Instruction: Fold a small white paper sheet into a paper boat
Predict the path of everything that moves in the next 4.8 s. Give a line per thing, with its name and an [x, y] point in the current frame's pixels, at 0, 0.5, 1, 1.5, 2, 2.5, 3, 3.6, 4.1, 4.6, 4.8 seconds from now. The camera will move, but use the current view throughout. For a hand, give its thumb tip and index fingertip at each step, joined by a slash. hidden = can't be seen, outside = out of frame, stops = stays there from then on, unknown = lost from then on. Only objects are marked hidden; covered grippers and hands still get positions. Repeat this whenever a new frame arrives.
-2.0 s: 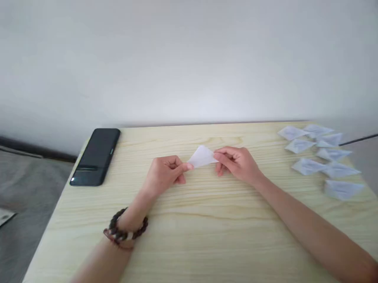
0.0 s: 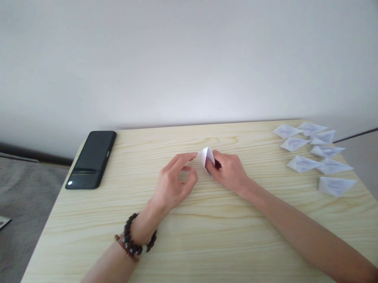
folded white paper boat: [207, 157] [201, 168] [200, 166] [196, 164] [195, 167] [197, 175] [195, 171] [195, 165] [199, 172] [204, 180] [198, 170]
left hand: [194, 170]/[199, 156] [193, 173]/[199, 157] [199, 168]/[193, 149] [189, 168]/[193, 150] [193, 162]/[193, 154] [198, 164]/[199, 160] [194, 160]/[193, 159] [203, 172]/[201, 168] [206, 183]/[202, 186] [206, 180]/[201, 194] [204, 171]/[201, 180]
right hand: [207, 159]/[209, 166] [202, 166]/[206, 170] [209, 164]/[198, 162] [208, 165]/[196, 164] [208, 169]/[196, 169] [201, 169]/[204, 172] [200, 168]/[209, 178] [203, 162]/[209, 174] [203, 168]/[205, 171] [203, 164]/[218, 178] [203, 166]/[207, 173]

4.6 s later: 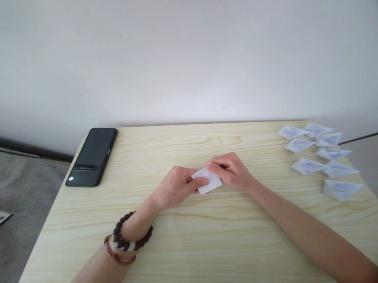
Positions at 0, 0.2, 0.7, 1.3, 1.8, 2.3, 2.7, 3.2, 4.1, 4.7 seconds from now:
folded white paper boat: [206, 180] [200, 170] [199, 164] stops
left hand: [208, 181]/[202, 194] [206, 172]/[203, 180] [198, 177]/[196, 159] [188, 167]/[195, 163] [190, 167]/[193, 161] [193, 165]/[193, 164] [191, 163]/[192, 159] [192, 162]/[191, 161] [188, 164]/[197, 159] [194, 163]/[197, 154]
right hand: [206, 164]/[221, 178] [206, 166]/[209, 174] [207, 163]/[202, 153] [209, 166]/[201, 162] [205, 166]/[201, 166] [207, 164]/[205, 164] [205, 160]/[199, 157] [204, 159]/[199, 155] [218, 167]/[204, 168] [214, 170]/[200, 169]

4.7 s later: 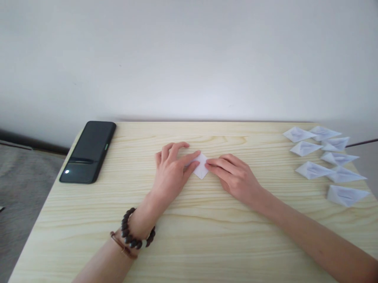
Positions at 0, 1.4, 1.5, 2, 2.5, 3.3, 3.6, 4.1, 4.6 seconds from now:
folded white paper boat: [201, 165] [197, 164] [195, 164] [192, 155] [197, 153] stops
left hand: [196, 162]/[199, 153] [192, 158]/[192, 156] [191, 157]/[192, 155] [192, 157]/[186, 151] [194, 159]/[194, 153] [188, 159]/[193, 156] [187, 157]/[189, 157] [188, 157]/[182, 160] [187, 155]/[187, 156]
right hand: [218, 170]/[203, 168] [202, 156]/[203, 158] [202, 157]/[203, 157] [203, 159]/[206, 161] [205, 156]/[206, 154] [205, 160]/[201, 160] [205, 157]/[203, 159] [204, 156]/[204, 161] [205, 157]/[201, 150]

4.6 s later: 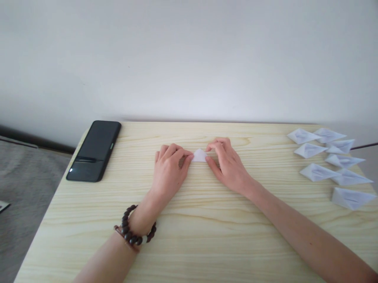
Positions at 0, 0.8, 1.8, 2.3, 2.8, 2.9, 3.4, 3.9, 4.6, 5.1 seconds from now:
left hand: [191, 156]/[191, 156] [191, 158]/[195, 153] [193, 160]/[200, 152] [200, 160]/[199, 153] [194, 158]/[201, 153] [191, 158]/[200, 153] [196, 163]/[198, 153] [197, 158]/[198, 151] [201, 160]/[200, 150] [196, 159]/[199, 152]
right hand: [209, 157]/[205, 151] [222, 167]/[205, 161] [223, 170]/[209, 163] [217, 166]/[209, 165] [216, 168]/[202, 164] [214, 167]/[202, 163] [213, 163]/[206, 154] [204, 155]/[205, 155] [205, 156]/[202, 151] [206, 158]/[204, 156]

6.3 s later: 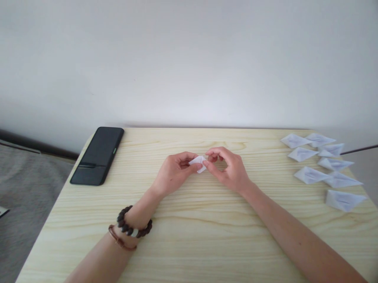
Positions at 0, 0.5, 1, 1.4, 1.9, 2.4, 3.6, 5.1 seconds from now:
folded white paper boat: [199, 164] [199, 172] [201, 166] [204, 167] [206, 166] [201, 166] [200, 163] [205, 171]
left hand: [204, 166]/[203, 162] [203, 164]/[202, 169] [206, 173]/[201, 175] [209, 176]/[200, 178] [211, 173]/[202, 175] [204, 164]/[203, 178] [207, 164]/[204, 175] [210, 176]/[204, 181]
right hand: [206, 163]/[205, 160] [204, 169]/[206, 175] [205, 164]/[211, 173] [206, 163]/[213, 173] [208, 159]/[211, 168] [205, 166]/[221, 175] [207, 165]/[218, 175] [206, 164]/[213, 175]

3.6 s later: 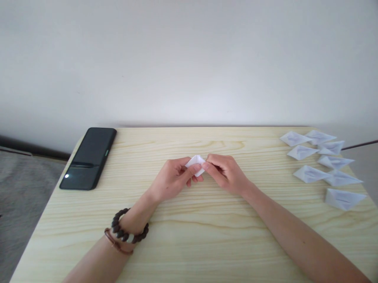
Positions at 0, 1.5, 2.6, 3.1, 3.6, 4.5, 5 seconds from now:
folded white paper boat: [197, 165] [202, 172] [200, 168] [200, 169] [199, 154] [197, 156] [199, 159]
left hand: [204, 166]/[201, 176] [207, 178]/[201, 183] [201, 165]/[201, 165] [199, 164]/[199, 166] [184, 148]/[185, 151] [195, 163]/[187, 162] [197, 164]/[187, 166]
right hand: [204, 166]/[215, 176] [202, 166]/[211, 176] [203, 163]/[203, 163] [203, 162]/[203, 164] [215, 150]/[214, 152] [213, 152]/[212, 155] [201, 166]/[204, 157]

